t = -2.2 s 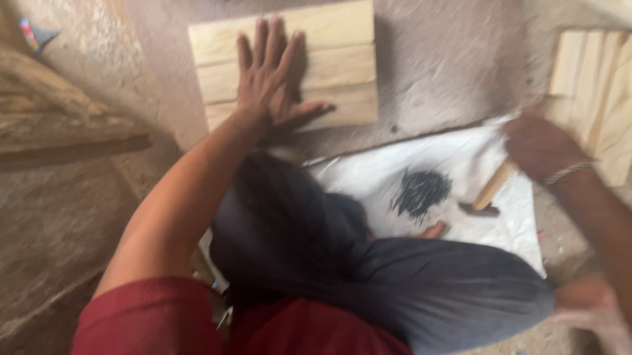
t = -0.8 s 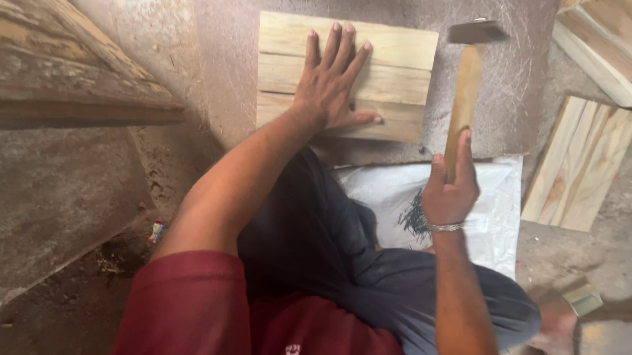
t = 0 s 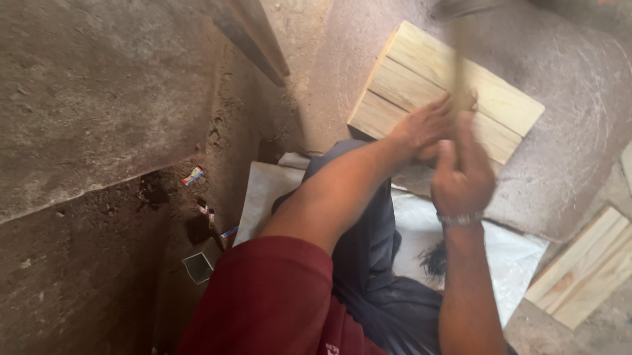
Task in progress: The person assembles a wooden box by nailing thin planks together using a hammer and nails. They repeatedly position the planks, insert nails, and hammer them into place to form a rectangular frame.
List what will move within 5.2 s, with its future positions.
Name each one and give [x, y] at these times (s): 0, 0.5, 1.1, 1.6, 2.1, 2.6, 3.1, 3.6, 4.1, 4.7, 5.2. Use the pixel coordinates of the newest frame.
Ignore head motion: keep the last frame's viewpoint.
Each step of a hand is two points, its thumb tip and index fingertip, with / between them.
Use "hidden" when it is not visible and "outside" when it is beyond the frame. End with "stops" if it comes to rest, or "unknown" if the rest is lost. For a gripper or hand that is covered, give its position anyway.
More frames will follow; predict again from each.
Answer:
wooden-handled hammer: [460, 74] [473, 90] [531, 264] [515, 216] [530, 214] stops
wooden plank box: [444, 104] [444, 104] [444, 104] [444, 104] [455, 118] [462, 116] [452, 113] [487, 112] [477, 104] stops
left hand: [447, 141]/[479, 106] [451, 137]/[464, 108] [460, 136]/[468, 99] [449, 132]/[463, 98] [413, 33]/[408, 24] [410, 36]/[417, 23] [386, 27]/[388, 20] [393, 62]/[395, 54] [414, 79]/[409, 46] [427, 72]/[414, 38] [435, 71]/[422, 33]
right hand: [448, 142]/[470, 107] [455, 149]/[488, 115] [481, 277]/[509, 274] [485, 239]/[511, 230] [459, 191]/[501, 179] [471, 189]/[503, 181] [469, 184]/[499, 176] [516, 182]/[525, 166] [531, 161]/[524, 163] [561, 131]/[544, 123] [555, 131]/[544, 126]

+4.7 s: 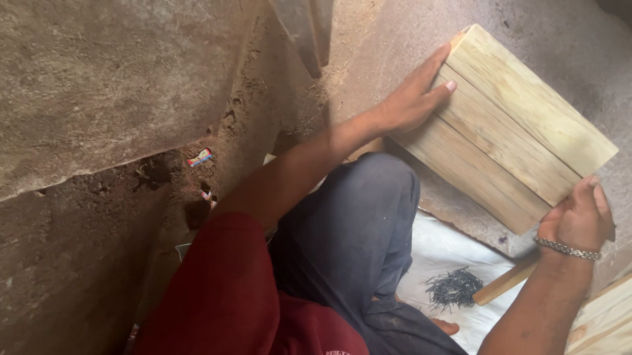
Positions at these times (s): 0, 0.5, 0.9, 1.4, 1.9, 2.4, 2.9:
wooden plank box: [502, 133] [506, 131] [508, 131] [494, 128] [516, 123] [512, 133] [512, 133]
left hand: [451, 86]/[443, 46] [459, 87]/[453, 42] [453, 89]/[445, 40] [435, 85]/[446, 36] [454, 77]/[462, 36] [471, 73]/[475, 52] [419, 285]/[423, 284]
right hand: [594, 179]/[574, 168] [586, 178]/[573, 171] [578, 185]/[569, 172] [590, 208]/[559, 178] [560, 228]/[547, 192] [616, 327]/[608, 298] outside

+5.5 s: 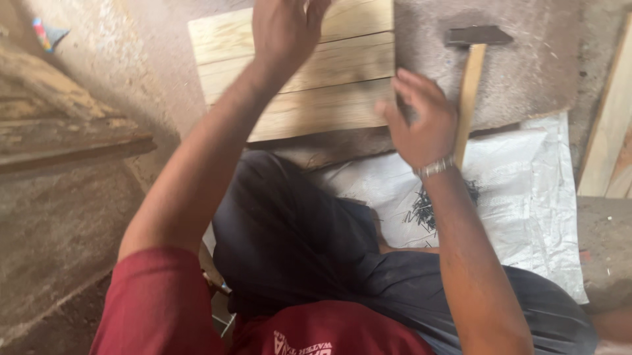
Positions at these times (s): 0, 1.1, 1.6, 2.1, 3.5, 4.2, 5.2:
wooden-handled hammer: [468, 104] [468, 104] [449, 117] [435, 100] [478, 38] [453, 144] [491, 140]
left hand: outside [371, 12]/[375, 6] [370, 13]/[374, 9] [370, 19]/[375, 9] [358, 21]/outside [385, 69]/[371, 42] [384, 137]/[388, 135]
right hand: [379, 101]/[392, 79] [429, 60]/[444, 45] [429, 130]/[446, 123] [421, 136]/[455, 102] [440, 123]/[482, 82] [436, 176]/[470, 146] [469, 159]/[491, 131]

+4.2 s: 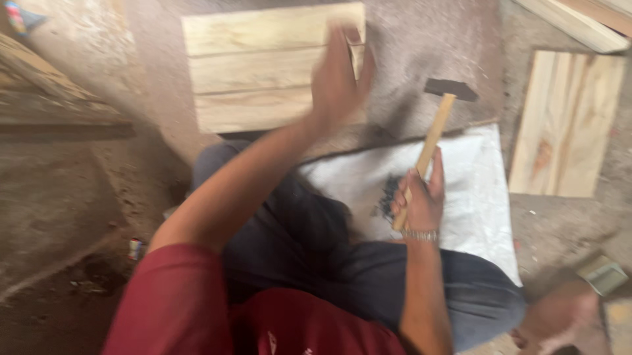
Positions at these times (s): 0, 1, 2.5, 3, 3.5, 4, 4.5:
wooden-handled hammer: [430, 146] [454, 144] [438, 111] [410, 109] [408, 117] [429, 113] [453, 160]
left hand: [377, 81]/[368, 58] [374, 135]/[377, 134] [375, 72]/[383, 45] [373, 74]/[371, 19] [363, 71]/[362, 28] [361, 69]/[360, 41] [407, 229]/[401, 215]
right hand: [415, 173]/[441, 152] [441, 161]/[457, 142] [411, 167]/[442, 137] [401, 159]/[426, 129] [403, 166]/[413, 147] [405, 168]/[432, 141] [439, 179]/[458, 159]

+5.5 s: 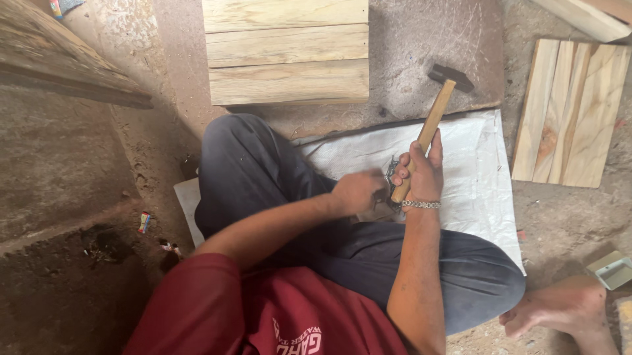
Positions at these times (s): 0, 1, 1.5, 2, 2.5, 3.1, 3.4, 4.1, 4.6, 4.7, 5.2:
wooden-handled hammer: [431, 126] [429, 116] [419, 94] [392, 52] [395, 45] [389, 57] [427, 69] [424, 123] stops
left hand: [382, 200]/[385, 195] [359, 19]/[364, 17] [361, 22]/[366, 18] [361, 23]/[366, 5] [359, 32]/outside [347, 24]/outside [344, 26]/outside [387, 174]/[385, 158] [389, 196]/[381, 188] [382, 179]/[374, 177] [356, 54]/[357, 54]
right hand: [415, 145]/[435, 128] [413, 133]/[434, 119] [398, 132]/[427, 113] [376, 102]/[402, 73] [378, 96]/[398, 61] [385, 103]/[406, 71] [380, 113]/[388, 82] [411, 140]/[431, 125] [416, 135]/[435, 120] stops

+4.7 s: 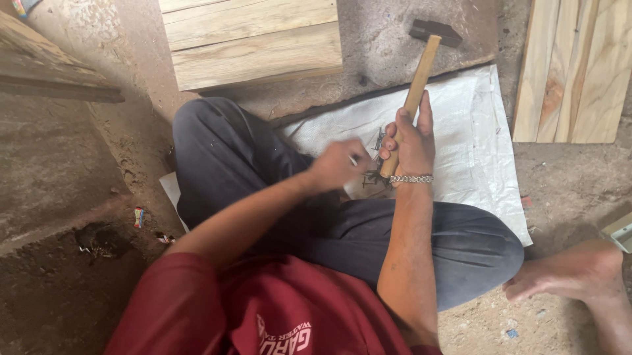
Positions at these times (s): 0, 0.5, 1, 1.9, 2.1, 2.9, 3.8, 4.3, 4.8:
wooden-handled hammer: [415, 96] [411, 92] [412, 85] [364, 73] [368, 55] [355, 74] [380, 72] [373, 127] [369, 87]
wooden plank box: [252, 22] [252, 22] [252, 22] [252, 22] [252, 22] [252, 22] [252, 22] [252, 22] [263, 0]
left hand: [371, 160]/[363, 158] [329, 23]/[330, 22] [333, 23]/[335, 19] [334, 37]/outside [335, 38]/outside [332, 42]/outside [318, 35]/outside unknown
right hand: [402, 109]/[423, 89] [398, 106]/[421, 87] [397, 103]/[420, 85] [353, 127]/[376, 89] [356, 118]/[379, 79] [351, 126]/[367, 87] [359, 127]/[381, 95] [357, 154]/[386, 126] [351, 110]/[379, 80]

